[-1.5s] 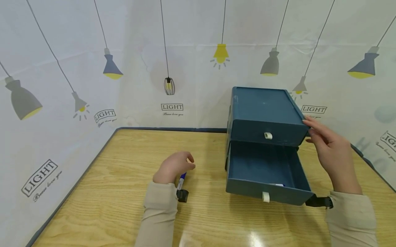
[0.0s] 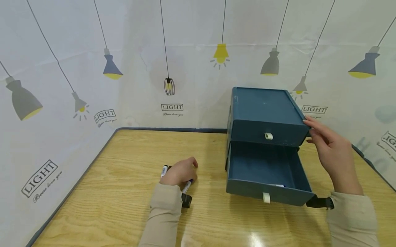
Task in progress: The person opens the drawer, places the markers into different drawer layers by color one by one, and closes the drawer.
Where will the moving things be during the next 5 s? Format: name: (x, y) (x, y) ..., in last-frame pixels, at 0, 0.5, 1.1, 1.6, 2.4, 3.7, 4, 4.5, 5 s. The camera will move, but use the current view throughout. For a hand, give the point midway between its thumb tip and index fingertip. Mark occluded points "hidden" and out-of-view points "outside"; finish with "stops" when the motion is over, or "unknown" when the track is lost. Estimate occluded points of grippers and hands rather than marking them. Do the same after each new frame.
white marker with blue cap: (186, 188) (186, 187) (190, 188) (193, 186) (197, 186) (210, 179) (220, 175) (225, 174) (226, 170)
left hand: (198, 169) (199, 170) (202, 170) (206, 165) (211, 163) (219, 157) (225, 157) (230, 157) (233, 154)

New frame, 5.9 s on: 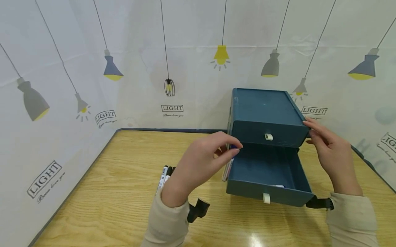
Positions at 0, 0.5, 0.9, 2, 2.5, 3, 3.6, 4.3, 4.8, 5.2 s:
white marker with blue cap: (228, 165) (231, 160) (238, 160) (255, 168) (255, 171) (256, 172) (259, 176) (261, 179) stops
left hand: (238, 150) (237, 146) (239, 148) (247, 155) (248, 160) (247, 162) (245, 167) (247, 172) stops

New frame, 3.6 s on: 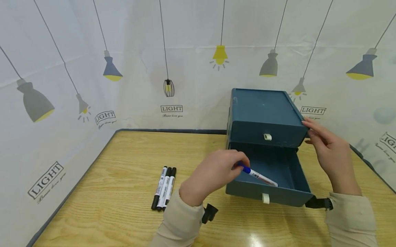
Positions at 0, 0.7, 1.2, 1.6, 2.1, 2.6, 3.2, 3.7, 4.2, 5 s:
white marker with blue cap: (257, 176) (260, 178) (258, 178) (257, 178) (259, 179) (263, 181) (250, 165) (242, 158) stops
left hand: (244, 166) (246, 171) (245, 171) (243, 170) (242, 173) (244, 176) (244, 178) (245, 176) (240, 166) (232, 178)

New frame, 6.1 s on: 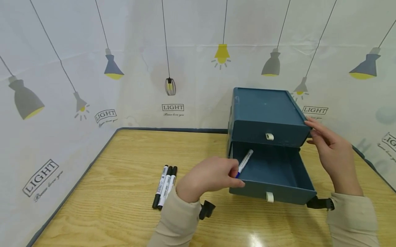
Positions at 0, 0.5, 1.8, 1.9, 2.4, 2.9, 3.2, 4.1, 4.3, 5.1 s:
blue middle drawer with white pull: (269, 173) (269, 171) (269, 164) (268, 163) (268, 163) (267, 161) (267, 161) (267, 160) (267, 160) (265, 158)
left hand: (235, 180) (236, 177) (234, 166) (233, 165) (232, 164) (233, 161) (233, 161) (232, 161) (232, 161) (230, 158)

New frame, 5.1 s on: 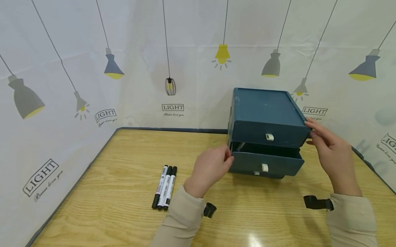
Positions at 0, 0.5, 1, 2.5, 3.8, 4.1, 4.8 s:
left hand: (231, 158) (232, 156) (235, 153) (254, 170) (255, 175) (257, 178) (259, 183)

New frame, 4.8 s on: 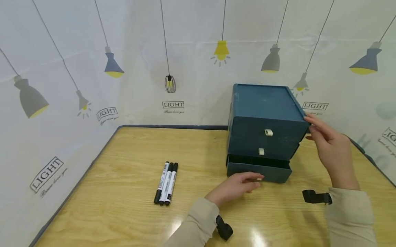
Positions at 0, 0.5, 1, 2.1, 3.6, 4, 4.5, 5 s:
blue bottom drawer with white pull: (259, 169) (260, 173) (261, 177) (263, 182) stops
left hand: (258, 179) (258, 185) (259, 196) (264, 207) (224, 169) (211, 164) (188, 159) (185, 162)

